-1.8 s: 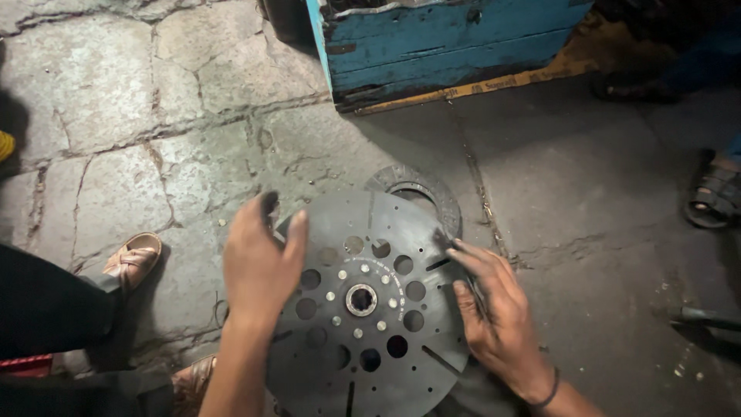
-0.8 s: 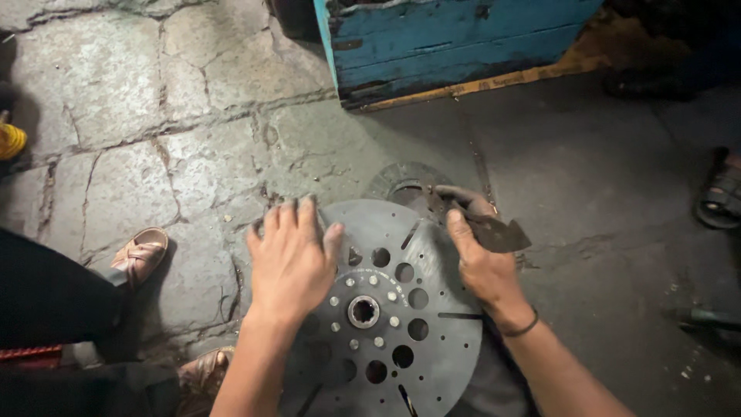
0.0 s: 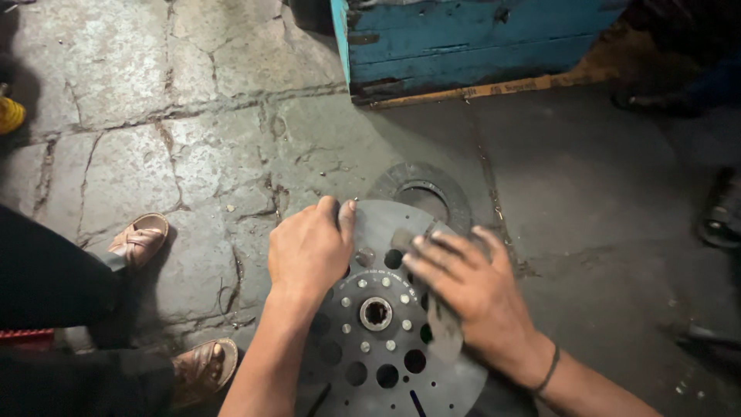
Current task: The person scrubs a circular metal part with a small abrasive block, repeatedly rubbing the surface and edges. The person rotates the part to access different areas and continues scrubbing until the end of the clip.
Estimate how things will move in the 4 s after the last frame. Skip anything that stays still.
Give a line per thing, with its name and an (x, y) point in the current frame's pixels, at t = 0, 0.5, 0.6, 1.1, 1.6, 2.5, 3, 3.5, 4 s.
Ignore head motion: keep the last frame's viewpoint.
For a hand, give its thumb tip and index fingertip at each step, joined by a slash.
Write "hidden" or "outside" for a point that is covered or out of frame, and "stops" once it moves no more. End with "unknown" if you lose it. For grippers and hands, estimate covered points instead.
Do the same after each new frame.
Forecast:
flat curved abrasive piece: (438, 292) (438, 308) (454, 273) (454, 275) (451, 283) (448, 275) (451, 267) (446, 266) (444, 269)
right hand: (428, 291)/(413, 247) (428, 306)/(410, 262) (438, 297)/(418, 257) (428, 310)/(419, 257) (427, 310)/(421, 257) (440, 301)/(420, 254) (438, 297)/(419, 250) (430, 292)/(416, 243) (429, 294)/(410, 244)

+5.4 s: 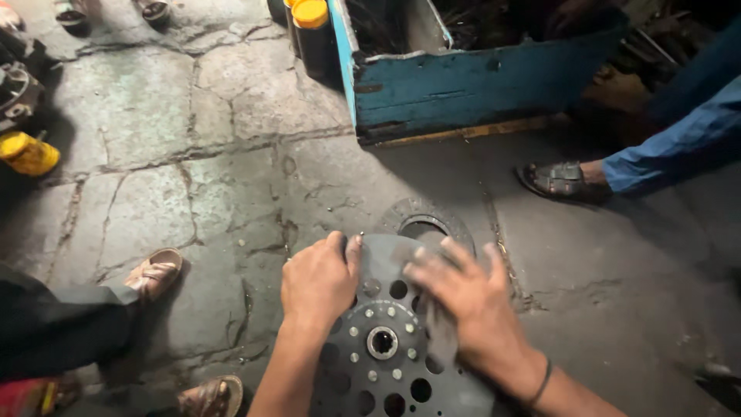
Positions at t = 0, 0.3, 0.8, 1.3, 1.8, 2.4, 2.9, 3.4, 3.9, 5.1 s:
flat curved abrasive piece: (437, 303) (434, 291) (431, 312) (424, 314) (414, 332) (428, 301) (509, 291) (520, 321) (514, 306) (556, 283)
left hand: (360, 240)/(341, 254) (357, 237)/(340, 251) (355, 237)/(339, 253) (357, 237)/(340, 250) (355, 238)/(338, 250) (358, 240)/(341, 252) (440, 236)/(423, 189) (478, 310)/(500, 258) (345, 253)/(312, 204) outside/(485, 334)
right hand: (427, 326)/(409, 282) (422, 314)/(406, 272) (414, 321)/(399, 272) (419, 312)/(399, 271) (409, 324)/(388, 278) (420, 312)/(398, 274) (490, 278)/(496, 245) (505, 311)/(520, 272) (500, 295)/(512, 258) (531, 318)/(536, 299)

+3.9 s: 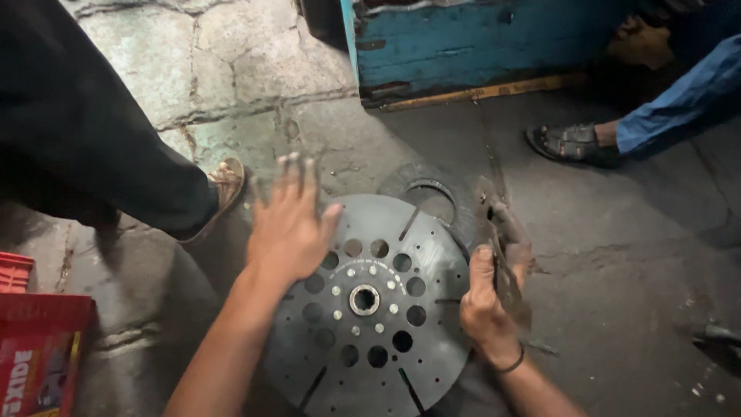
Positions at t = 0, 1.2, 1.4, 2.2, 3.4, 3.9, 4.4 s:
flat curved abrasive piece: (500, 257) (551, 241) (538, 288) (486, 280) hidden (426, 225) (464, 212)
left hand: (337, 207)/(305, 158) (489, 365)/(473, 286) (486, 307)/(470, 237) (336, 313)/(300, 262) (364, 219)/(340, 169) unknown
right hand: (487, 246)/(502, 211) (523, 276)/(530, 257) (513, 303)/(528, 281) (473, 275)/(485, 242) unknown

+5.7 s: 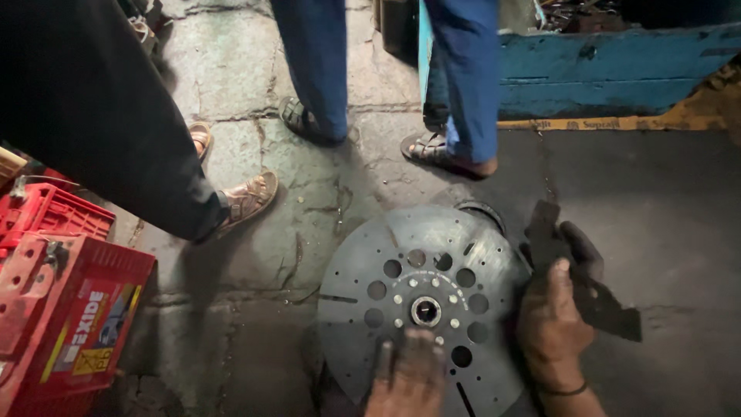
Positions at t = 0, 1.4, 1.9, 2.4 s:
left hand: (438, 380)/(432, 351) (326, 213)/(411, 193) (305, 208)/(390, 186) (311, 205)/(315, 214)
right hand: (559, 259)/(565, 229) (622, 286)/(587, 272) unknown

